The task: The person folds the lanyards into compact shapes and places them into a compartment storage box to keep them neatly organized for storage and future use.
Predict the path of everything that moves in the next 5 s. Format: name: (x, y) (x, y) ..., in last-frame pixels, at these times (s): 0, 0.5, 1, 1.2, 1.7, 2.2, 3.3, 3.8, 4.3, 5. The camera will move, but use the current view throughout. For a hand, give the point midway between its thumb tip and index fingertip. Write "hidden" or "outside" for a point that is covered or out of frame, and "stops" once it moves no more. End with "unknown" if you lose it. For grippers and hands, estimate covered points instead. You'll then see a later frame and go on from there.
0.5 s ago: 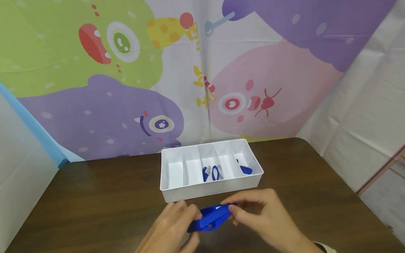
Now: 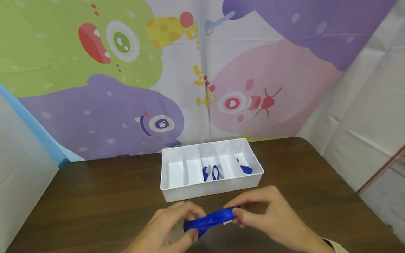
blue lanyard with white clasp: (211, 221) (212, 221) (214, 220) (213, 223) (211, 219) (215, 212) (212, 235) (219, 183) (222, 189) (221, 189)
left hand: (200, 221) (193, 208) (202, 223) (200, 224) (194, 210) (195, 213) (214, 226) (170, 186) (185, 198) (177, 203)
right hand: (227, 206) (225, 209) (228, 206) (229, 208) (230, 209) (230, 203) (221, 223) (262, 166) stops

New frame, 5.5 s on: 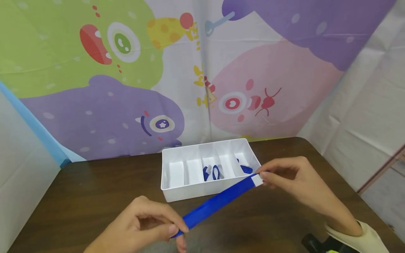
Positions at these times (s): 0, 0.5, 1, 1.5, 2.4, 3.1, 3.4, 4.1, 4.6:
blue lanyard with white clasp: (218, 201) (213, 219) (217, 218) (208, 223) (206, 226) (208, 223) (210, 216) (216, 211) (216, 217)
left hand: (180, 223) (191, 242) (207, 234) (203, 220) (206, 216) (207, 215) (203, 213) (192, 211) (194, 220)
right hand: (255, 172) (237, 186) (230, 190) (218, 206) (211, 216) (213, 212) (221, 204) (233, 200) (234, 202)

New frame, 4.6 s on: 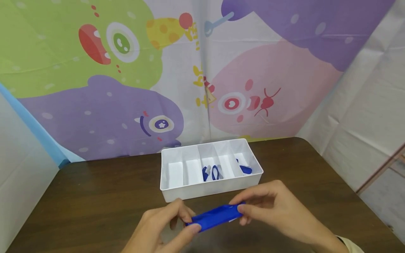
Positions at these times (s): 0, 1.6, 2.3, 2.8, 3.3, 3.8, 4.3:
blue lanyard with white clasp: (215, 217) (219, 235) (210, 229) (206, 225) (210, 219) (207, 228) (194, 181)
right hand: (233, 202) (225, 216) (214, 219) (210, 221) (218, 213) (212, 226) (202, 185)

